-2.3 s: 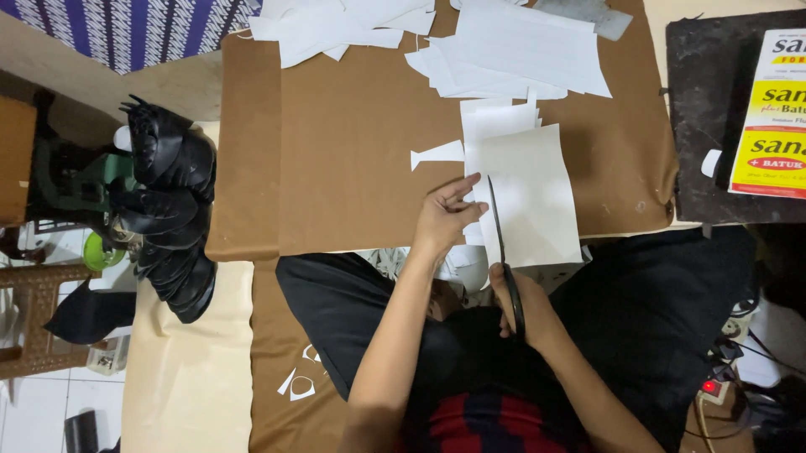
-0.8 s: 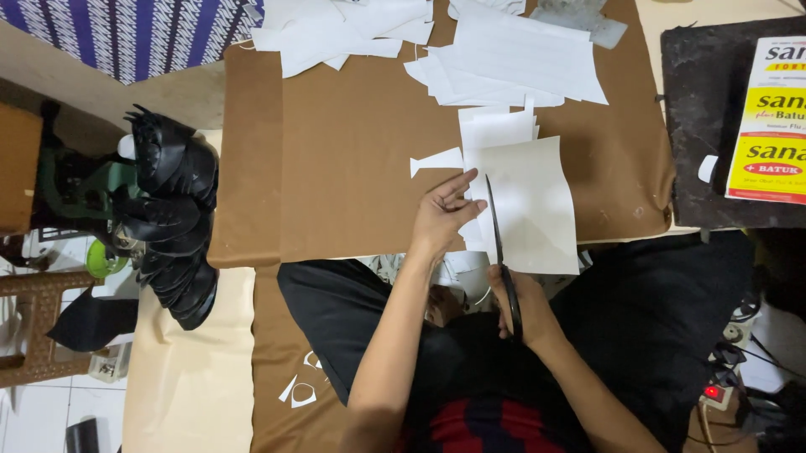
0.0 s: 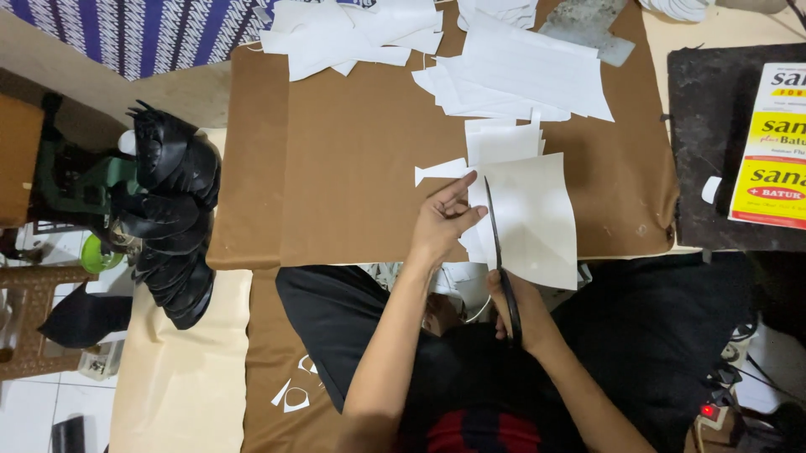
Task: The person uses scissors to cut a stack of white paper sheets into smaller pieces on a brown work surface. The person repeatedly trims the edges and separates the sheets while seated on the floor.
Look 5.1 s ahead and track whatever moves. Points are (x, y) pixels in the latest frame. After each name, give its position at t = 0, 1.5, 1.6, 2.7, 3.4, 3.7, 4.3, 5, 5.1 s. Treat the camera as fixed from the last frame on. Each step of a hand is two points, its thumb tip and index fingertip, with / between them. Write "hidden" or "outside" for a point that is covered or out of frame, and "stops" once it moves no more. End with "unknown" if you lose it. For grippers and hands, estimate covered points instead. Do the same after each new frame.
large black scissors: (500, 268) (495, 251) (494, 250) (500, 241) stops
narrow white paper strip: hidden (482, 239) (482, 239) (479, 229) (471, 225) (468, 225) (457, 215) (453, 217) (445, 196)
left hand: (480, 213)/(469, 182) (477, 215)/(467, 182) (477, 214)/(467, 183) (475, 187)/(479, 195) (481, 183)/(485, 195) (474, 185)/(478, 197) (473, 182)/(473, 194) (488, 202)/(478, 177) (483, 191)/(475, 172)
right hand: (488, 263)/(492, 306) (481, 246)/(489, 292) (481, 246)/(491, 295) (494, 243)/(495, 288) (502, 244)/(497, 286) (503, 245)/(496, 287) (503, 250)/(504, 295) (511, 243)/(486, 288) (502, 245)/(484, 288)

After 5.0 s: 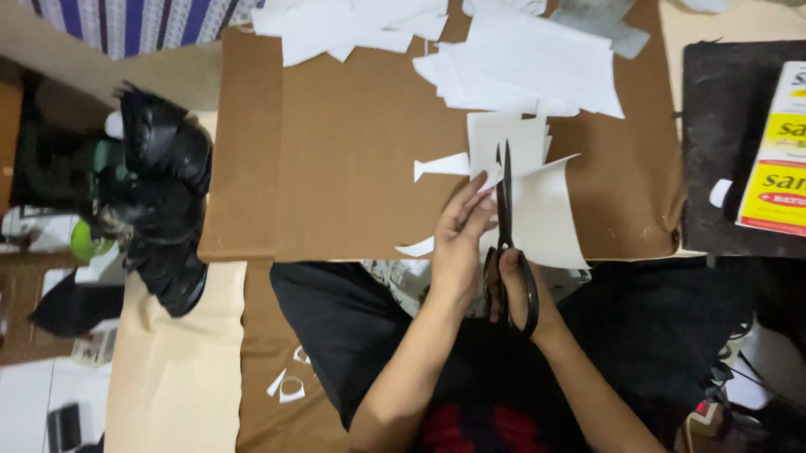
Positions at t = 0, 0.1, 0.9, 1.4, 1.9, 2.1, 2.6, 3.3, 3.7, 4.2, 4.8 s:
large black scissors: (505, 239) (502, 238) (497, 244) (500, 246) (499, 249) stops
narrow white paper strip: (453, 216) (446, 194) (442, 195) (441, 191) (443, 184) (442, 182) (442, 183) (463, 171) stops
left hand: (490, 202)/(481, 175) (486, 191)/(478, 170) (484, 182)/(469, 167) (482, 185)/(468, 168) (482, 184)/(465, 168) (482, 188)/(465, 170) (477, 184)/(460, 167) (473, 186)/(461, 160) (471, 185)/(461, 157) (474, 186)/(466, 156) (478, 192)/(473, 153)
right hand: (513, 246)/(486, 289) (504, 248)/(483, 289) (495, 256)/(484, 293) (497, 258)/(493, 300) (496, 261)/(494, 305) (494, 262)/(487, 301) (493, 262)/(486, 301) (489, 266)/(490, 306) (488, 265)/(491, 306) (488, 265)/(495, 308) (490, 275)/(490, 300)

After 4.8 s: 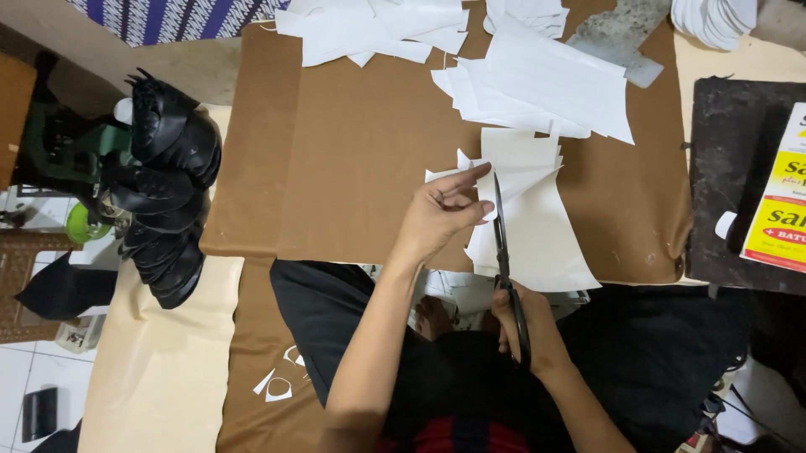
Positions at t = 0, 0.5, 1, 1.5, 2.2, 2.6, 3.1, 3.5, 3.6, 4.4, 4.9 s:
narrow white paper strip: (481, 182) (484, 180) (488, 174) (487, 174) (483, 159) (484, 161) (484, 161) (484, 166) (485, 165) (486, 171) (484, 173)
left hand: (490, 206)/(488, 167) (494, 207)/(492, 168) (494, 201)/(491, 160) (494, 201)/(491, 158) (495, 202)/(492, 157) (499, 205)/(494, 158) (496, 202)/(489, 153) (496, 203)/(491, 155) (496, 203)/(491, 155) (492, 199)/(485, 152) (489, 192)/(482, 145)

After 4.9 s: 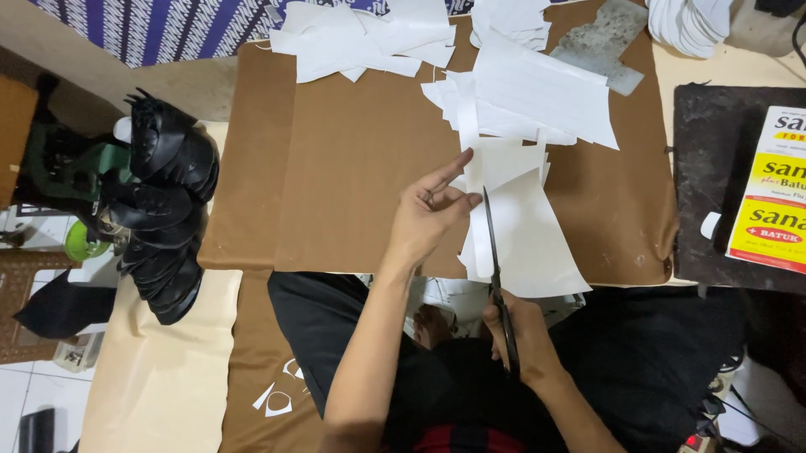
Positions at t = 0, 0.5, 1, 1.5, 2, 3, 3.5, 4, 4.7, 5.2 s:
narrow white paper strip: (474, 180) (479, 187) (476, 186) (479, 195) (478, 205) (481, 214) (482, 219) (487, 229) (490, 238) (491, 245)
left hand: (478, 198)/(471, 153) (484, 205)/(473, 157) (481, 199)/(471, 152) (485, 205)/(474, 157) (482, 208)/(474, 161) (482, 208)/(471, 158) (484, 212)/(473, 161) (489, 222)/(478, 169) (493, 229)/(483, 178) (493, 233)/(484, 183)
right hand: (486, 308)/(490, 327) (487, 302)/(485, 321) (484, 305)/(485, 319) (486, 298)/(488, 318) (485, 302)/(469, 294) (474, 302)/(469, 299) (482, 307)/(477, 316) (474, 296)/(477, 309) (488, 303)/(481, 306) (492, 304)/(477, 300)

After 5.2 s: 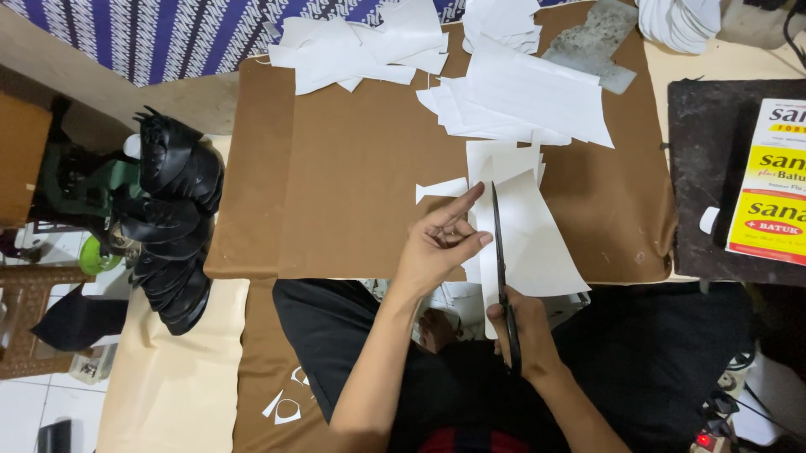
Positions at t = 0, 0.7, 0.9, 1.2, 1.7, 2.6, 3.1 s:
narrow white paper strip: (487, 248) (484, 246) (481, 247) (470, 243) (468, 223) (454, 227) (447, 220)
left hand: (488, 237)/(478, 187) (489, 222)/(475, 242) (486, 220)/(474, 238) (481, 216)/(475, 230) (473, 211)/(471, 225) (478, 221)/(471, 236) (477, 223)/(473, 230)
right hand: (490, 307)/(477, 304) (493, 312)/(484, 316) (493, 309)/(482, 316) (492, 313)/(484, 323) (492, 312)/(487, 326) (503, 314)/(486, 332) (511, 315)/(499, 340)

